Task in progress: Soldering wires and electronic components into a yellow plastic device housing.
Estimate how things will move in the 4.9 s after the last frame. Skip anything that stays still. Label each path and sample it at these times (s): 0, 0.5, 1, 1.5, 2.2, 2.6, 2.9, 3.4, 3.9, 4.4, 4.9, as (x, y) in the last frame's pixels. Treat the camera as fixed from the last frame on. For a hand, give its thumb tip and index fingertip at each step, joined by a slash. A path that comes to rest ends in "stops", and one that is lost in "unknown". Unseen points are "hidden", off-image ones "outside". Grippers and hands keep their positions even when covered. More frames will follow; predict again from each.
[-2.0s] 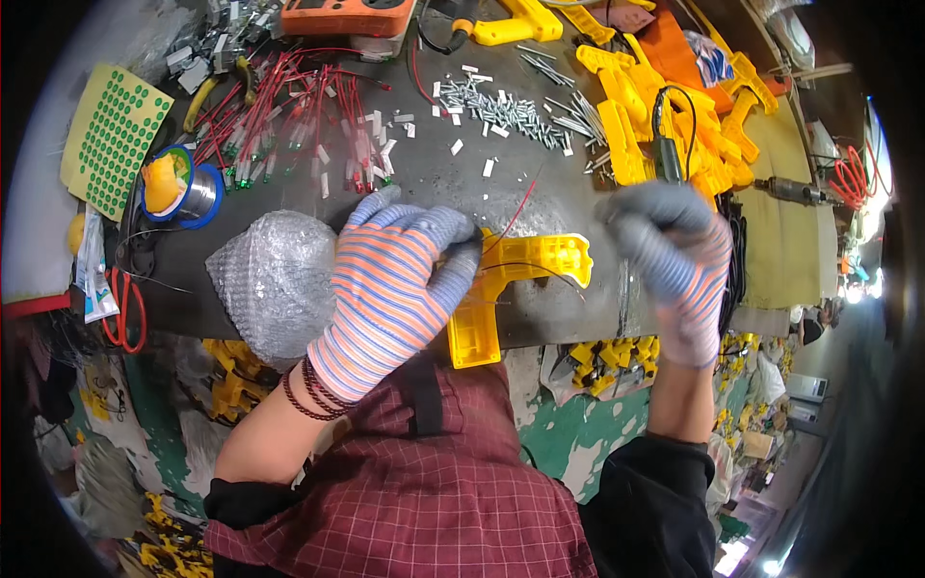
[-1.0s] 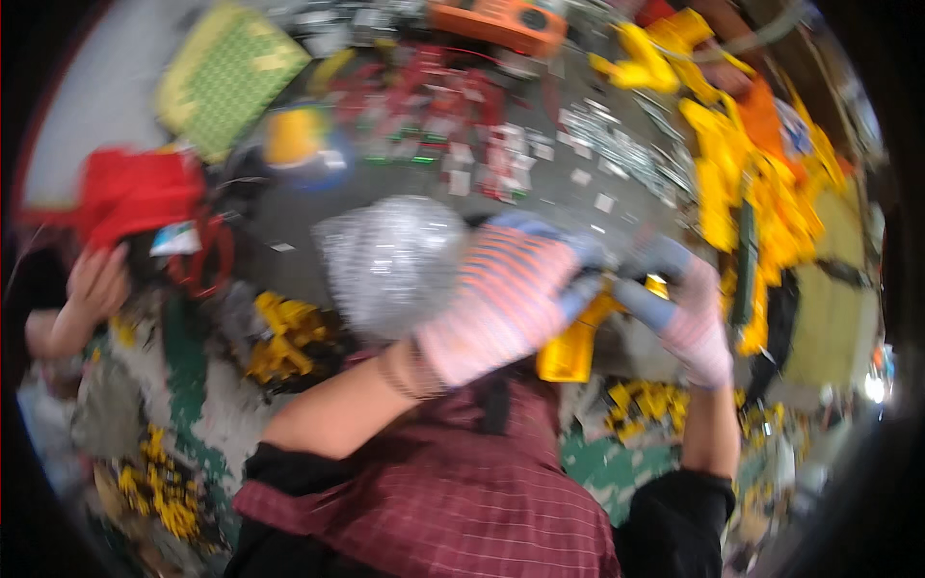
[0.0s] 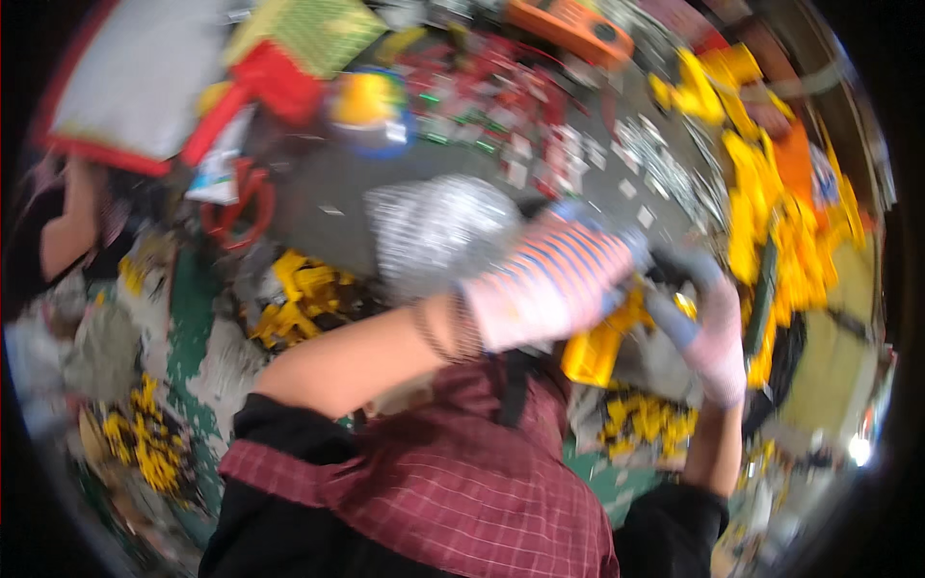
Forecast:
yellow device housing with bubble-wrapped head: (610, 325) (598, 311) (595, 290) (549, 268) (596, 272) stops
black power cord: hidden hidden hidden (783, 354) (846, 435) (839, 424) (737, 369) (717, 377) (723, 379) (720, 378) (720, 371)
left hand: (617, 289)/(615, 261) (605, 292)/(614, 275) (561, 333)/(568, 236) (511, 301)/(525, 216) (688, 487)/(701, 381) (641, 519)/(676, 460) (633, 362)/(630, 356) (615, 415)/(611, 405) (627, 326)/(625, 310) (620, 330)/(620, 318) (600, 346)/(622, 320)
right hand: (650, 302)/(655, 271) (634, 301)/(644, 287) (749, 321)/(752, 317) (769, 369)/(777, 368) (848, 455)/(858, 420) (852, 426)/(855, 412) (728, 367)/(721, 348) (646, 355)/(617, 342) (650, 380)/(599, 382) (620, 357)/(613, 349) (620, 352)/(608, 339)

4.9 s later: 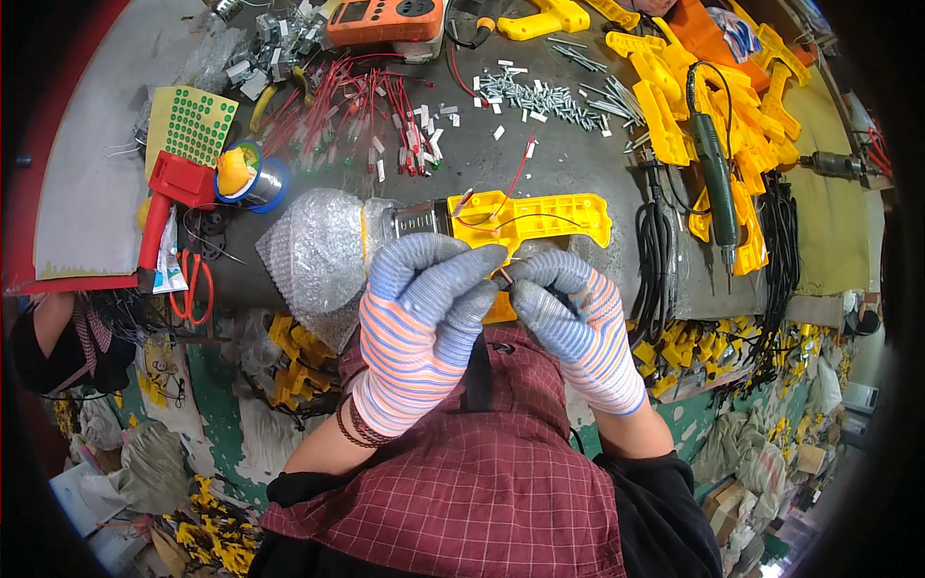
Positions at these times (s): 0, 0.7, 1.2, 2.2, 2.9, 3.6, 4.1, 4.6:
black power cord: (653, 267) (648, 242) (657, 225) (665, 228) (660, 224) (663, 233) (664, 235) (659, 224)
left hand: (490, 294)/(494, 259) (457, 289)/(468, 278) (472, 321)/(488, 315) (358, 133)/(367, 117) (317, 95)/(325, 72) (342, 99)/(339, 93) (330, 94)/(334, 76) (458, 291)/(455, 270)
right hand: (518, 292)/(504, 283) (481, 308)/(498, 289) (503, 338)/(512, 322) (614, 266)/(612, 267) (614, 250)/(621, 260) (610, 263)/(618, 261) (606, 256)/(612, 259) (566, 265)/(570, 249)

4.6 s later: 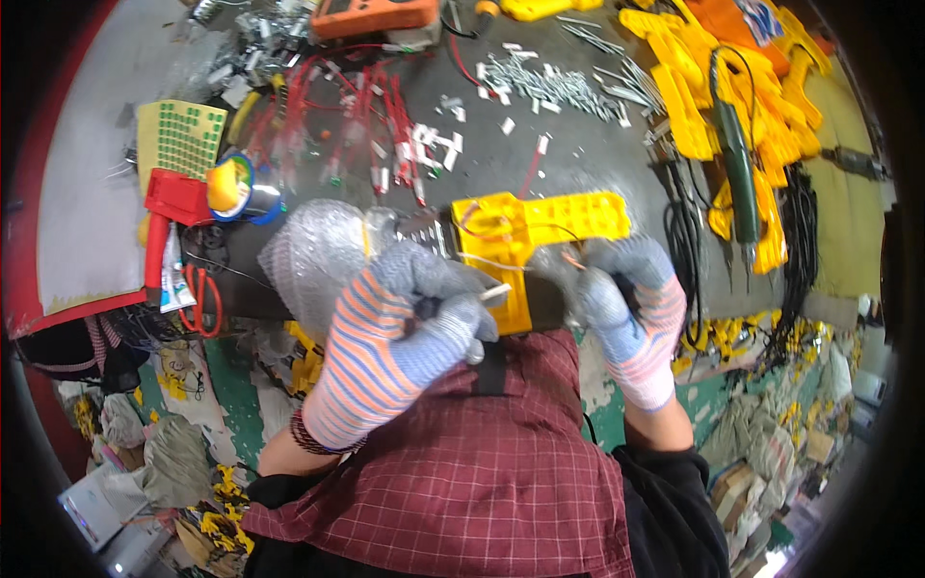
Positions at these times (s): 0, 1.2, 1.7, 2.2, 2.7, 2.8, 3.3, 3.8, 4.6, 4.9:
black power cord: (682, 246) (678, 277) (674, 280) (677, 294) (681, 283) (682, 279) (679, 277) (673, 263) (671, 251) (670, 275)
small white insulating sleeve: (496, 292) (506, 324) (526, 321) (519, 311) hidden hidden hidden hidden hidden hidden
left hand: (468, 314)/(465, 292) (490, 342)/(488, 330) (497, 347)/(493, 305) (500, 326)/(491, 307) (411, 261)/(398, 241) (472, 322)/(465, 300) (370, 302)/(368, 286) (485, 278)/(495, 253) (493, 262)/(492, 248) (495, 269)/(499, 246)
right hand: (582, 286)/(586, 267) (531, 336)/(540, 328) (561, 324)/(560, 284) (527, 336)/(530, 325) (547, 330)/(550, 318) (537, 327)/(541, 314) (557, 343)/(564, 333) (522, 278)/(534, 265) (585, 246)/(586, 232) (509, 290)/(513, 278)

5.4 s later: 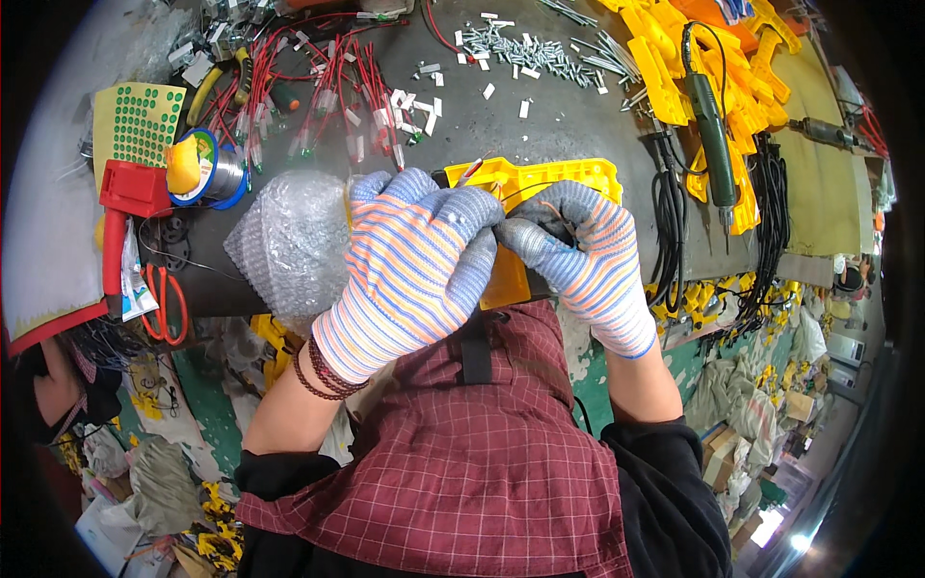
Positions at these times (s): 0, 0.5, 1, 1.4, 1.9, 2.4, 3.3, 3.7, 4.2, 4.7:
right hand: (507, 237)/(514, 228) (518, 234)/(524, 236) (548, 234)/(546, 205) (557, 235)/(557, 211) (529, 235)/(521, 224) (521, 240)/(520, 222) (535, 245)/(523, 240) (537, 244)/(527, 217) (538, 234)/(534, 203) (525, 250)/(522, 225)

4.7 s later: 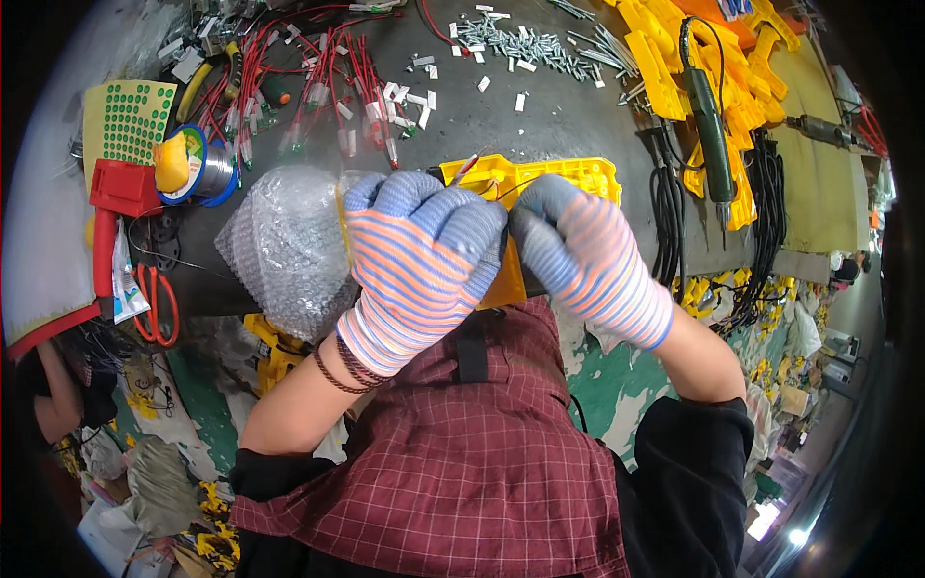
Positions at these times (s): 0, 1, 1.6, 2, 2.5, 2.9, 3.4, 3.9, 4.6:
black power cord: (666, 214) (690, 217) (683, 206) (683, 203) (679, 205) (634, 290) (681, 174) stops
left hand: (486, 233)/(491, 218) (535, 198)/(555, 141) (531, 157)/(522, 156) (540, 152)/(534, 152) (547, 169)/(542, 170) (561, 179)/(556, 183) (550, 186)/(556, 166) (546, 186)/(538, 175) (547, 192)/(547, 170)
right hand: (522, 245)/(518, 220) (599, 274)/(603, 255) (542, 173)/(570, 168) (542, 170)/(567, 166) (694, 161)/(684, 163) (599, 183)/(594, 151) (591, 217)/(581, 183) (584, 187)/(577, 149) (581, 198)/(584, 168)

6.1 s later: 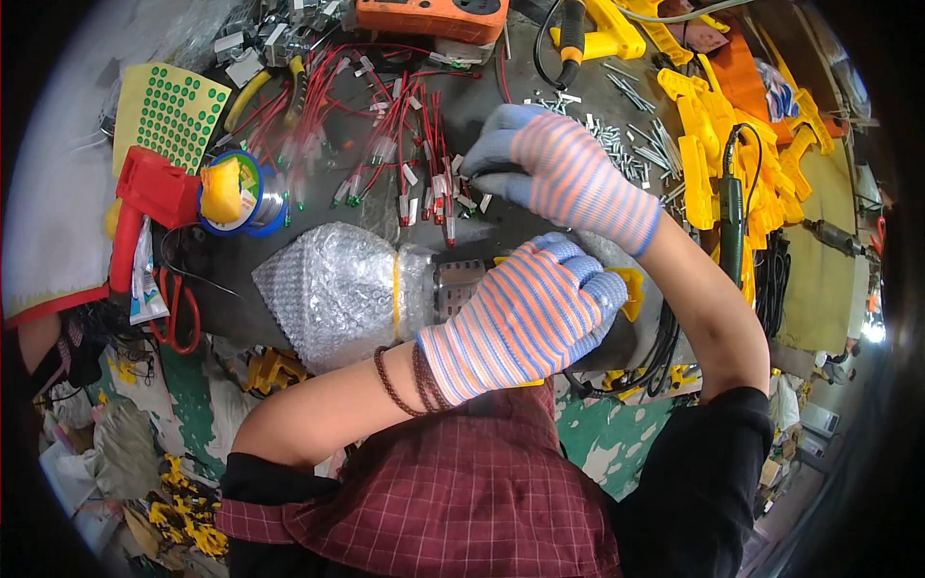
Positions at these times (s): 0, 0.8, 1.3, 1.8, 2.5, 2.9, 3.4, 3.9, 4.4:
black power cord: (662, 340) (657, 371) (656, 375) (662, 370) (670, 364) (669, 374) (645, 384) (697, 312) (708, 312)
small white insulating sleeve: hidden (631, 274) (628, 275) (629, 277) (611, 283) (599, 289) (597, 283) hidden hidden
left hand: (593, 316)/(599, 293) (587, 291)/(589, 273) (582, 287)/(584, 272) (581, 291)/(583, 275) (587, 300)/(573, 273) (589, 304)/(569, 269) (582, 289)/(576, 278) (572, 279)/(571, 264) (569, 278)/(563, 262)
right hand: (491, 178)/(483, 160) (643, 276)/(640, 267) (633, 286)/(638, 274) (628, 286)/(638, 270) (615, 296)/(608, 279) (620, 298)/(616, 272) (646, 284)/(649, 278) (604, 353)/(618, 338) (632, 331)/(641, 313)

